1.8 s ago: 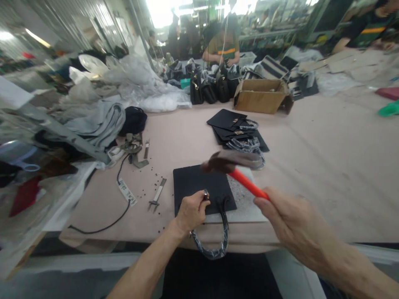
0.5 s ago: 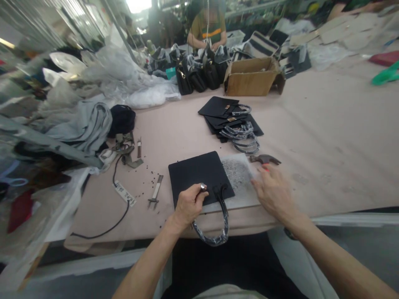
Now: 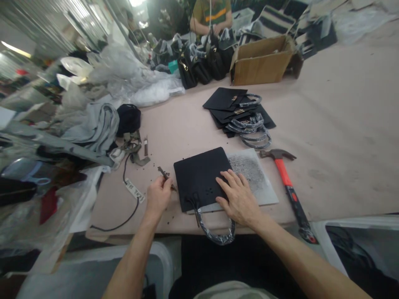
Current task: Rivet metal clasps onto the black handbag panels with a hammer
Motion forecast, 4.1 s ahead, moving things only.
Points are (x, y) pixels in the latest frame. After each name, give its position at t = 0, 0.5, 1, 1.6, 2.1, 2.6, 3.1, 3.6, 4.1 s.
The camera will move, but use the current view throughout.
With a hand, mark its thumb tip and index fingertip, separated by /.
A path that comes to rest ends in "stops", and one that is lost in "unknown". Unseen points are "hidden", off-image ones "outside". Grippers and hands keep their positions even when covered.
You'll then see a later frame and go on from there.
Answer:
flat metal chisel punch: (164, 174) (149, 177) (150, 179) (149, 185) stops
thin metal rod punch: hidden hidden hidden hidden (183, 193) (179, 183) (189, 189) (201, 187) (203, 189)
left hand: (172, 179)/(174, 182) (150, 182)/(150, 184) (156, 187)/(157, 190) (179, 185)/(185, 176) (182, 199)/(184, 189) (175, 189)/(179, 187) (191, 185)/(190, 182) (203, 187)/(205, 188) (205, 189)/(207, 190)
right hand: (220, 196)/(217, 179) (218, 192)/(216, 177) (218, 192)/(216, 177) (217, 194)/(220, 176) (218, 194)/(220, 176) (221, 196)/(220, 178) (228, 207)/(220, 186) (219, 207)/(217, 184) (220, 207)/(218, 186)

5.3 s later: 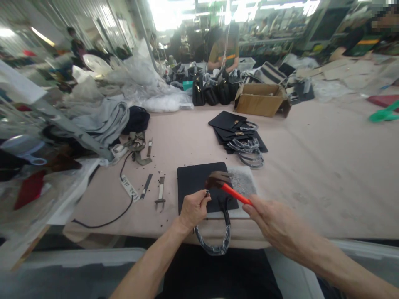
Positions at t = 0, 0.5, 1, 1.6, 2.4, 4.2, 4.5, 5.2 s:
red-handled claw hammer: (249, 203) (300, 181) (290, 198) (281, 199) stops
black handbag panel with wrapped handle: (201, 187) (201, 187) (201, 187) (212, 183) (192, 191) hidden hidden hidden
black handbag panel with clasp and wrapped handle: (227, 121) (227, 121) (227, 121) (227, 121) hidden hidden hidden (190, 151)
stack of black handbag panels: (241, 140) (241, 140) (241, 140) (241, 140) hidden hidden hidden (233, 148)
thin metal rod punch: (207, 194) (207, 192) (208, 194) (179, 179) hidden hidden hidden (181, 191)
left hand: (208, 195)/(210, 198) (208, 195)/(210, 198) (209, 195)/(211, 197) (186, 180)/(189, 181) (187, 192)/(184, 191) (211, 184)/(213, 176) unknown
right hand: (246, 203)/(254, 213) (260, 195)/(259, 206) (284, 194)/(287, 204) (222, 202)/(221, 187) unknown

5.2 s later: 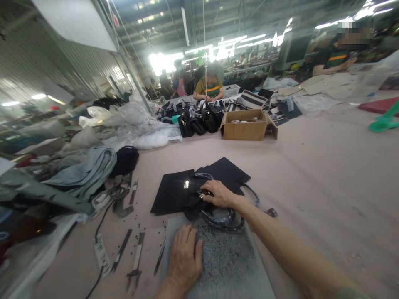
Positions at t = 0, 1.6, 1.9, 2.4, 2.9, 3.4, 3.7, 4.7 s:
black handbag panel with clasp and wrapped handle: (176, 192) (185, 231) (183, 248) (192, 249) (188, 251) (188, 251) (190, 257) (192, 266)
stack of black handbag panels: (221, 184) (209, 181) stops
two-pronged metal punch: (137, 260) (137, 260) (137, 260) (137, 260) (137, 260) (127, 259) (142, 267) (147, 276)
left hand: (196, 241)/(197, 231) outside/(225, 277) outside (122, 262)/(123, 261) (131, 255)/(127, 262) (135, 259)/(130, 267) (146, 272)/(150, 264) (158, 282)/(161, 277)
right hand: (205, 199)/(201, 192) (202, 287)/(197, 290) outside outside outside outside outside outside

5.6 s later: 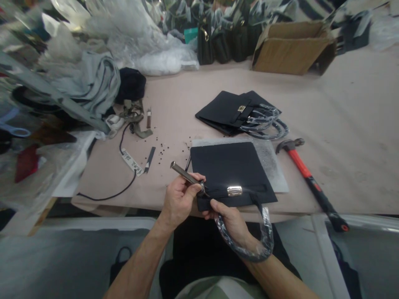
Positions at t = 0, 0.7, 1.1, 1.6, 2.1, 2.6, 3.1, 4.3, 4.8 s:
red-handled claw hammer: (307, 175) (307, 175) (307, 175) (307, 175) (307, 175) (307, 175) (307, 175) (337, 170) (292, 168)
black handbag panel with clasp and wrapped handle: (232, 174) (231, 173) (229, 173) (230, 172) (227, 169) (230, 153) (228, 158) (227, 162) (227, 162)
two-pronged metal punch: (188, 177) (186, 181) (185, 183) (186, 177) (188, 178) (196, 157) (199, 167) (209, 168) (209, 167)
left hand: (200, 182)/(201, 179) (198, 184)/(197, 183) (198, 189)/(197, 186) (198, 182)/(199, 180) (199, 184)/(200, 180) (204, 165)/(206, 161) (206, 174)/(208, 170) (209, 177)/(214, 174) (209, 177)/(214, 175)
right hand: (211, 199)/(205, 209) (211, 207)/(208, 208) (210, 205)/(206, 206) (209, 205)/(214, 217) (210, 204)/(213, 215) (208, 182)/(212, 191) (219, 189)/(211, 193) (332, 168)/(341, 183) (282, 179)/(287, 191)

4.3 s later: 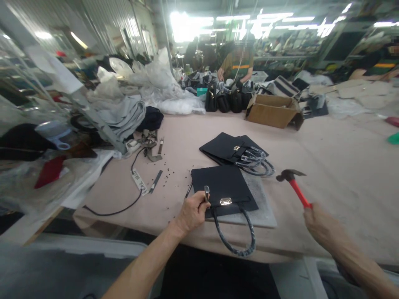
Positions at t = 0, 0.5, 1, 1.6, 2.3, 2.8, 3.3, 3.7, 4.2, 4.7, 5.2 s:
red-handled claw hammer: (309, 208) (264, 196) (285, 206) (299, 212) stops
black handbag panel with clasp and wrapped handle: (223, 189) (223, 189) (223, 189) (223, 189) (218, 188) (222, 199) (214, 203) (210, 202) (212, 203) (211, 204) (206, 193)
two-pronged metal punch: (207, 194) (207, 193) (208, 195) (207, 198) (224, 185) (228, 189) (220, 193) (218, 196) (219, 195) (222, 195) (222, 186)
left hand: (207, 203)/(211, 200) (206, 203)/(211, 201) (206, 203)/(210, 202) (206, 204)/(209, 201) (230, 191)/(228, 191) (234, 197)/(233, 197) (226, 202)/(227, 202) (225, 206)/(225, 205) (225, 204)/(225, 204) (227, 206)/(228, 205) (225, 196)/(230, 195)
right hand: (303, 204)/(311, 218) (255, 203)/(261, 213) unknown

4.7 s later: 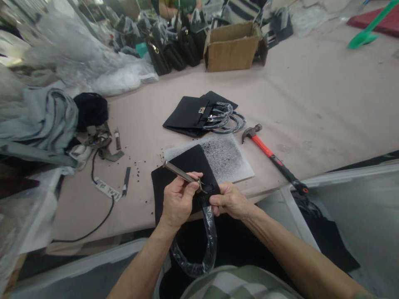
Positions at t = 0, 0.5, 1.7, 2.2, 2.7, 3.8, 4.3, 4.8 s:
red-handled claw hammer: (271, 155) (271, 155) hidden (288, 153) hidden (269, 151) stops
black handbag panel with clasp and wrapped handle: (185, 183) (178, 173) stops
two-pronged metal punch: (183, 174) (186, 162) (201, 171) (201, 169) (203, 170) (131, 164) (132, 189) (132, 189)
left hand: (197, 181)/(199, 178) (196, 170)/(200, 166) (203, 178)/(207, 172) (203, 177)/(207, 173) (203, 178)/(208, 173) (144, 169)/(146, 177) (162, 199)/(169, 192) (154, 206)/(169, 200)
right hand: (209, 201)/(212, 205) (203, 186)/(204, 186) unknown

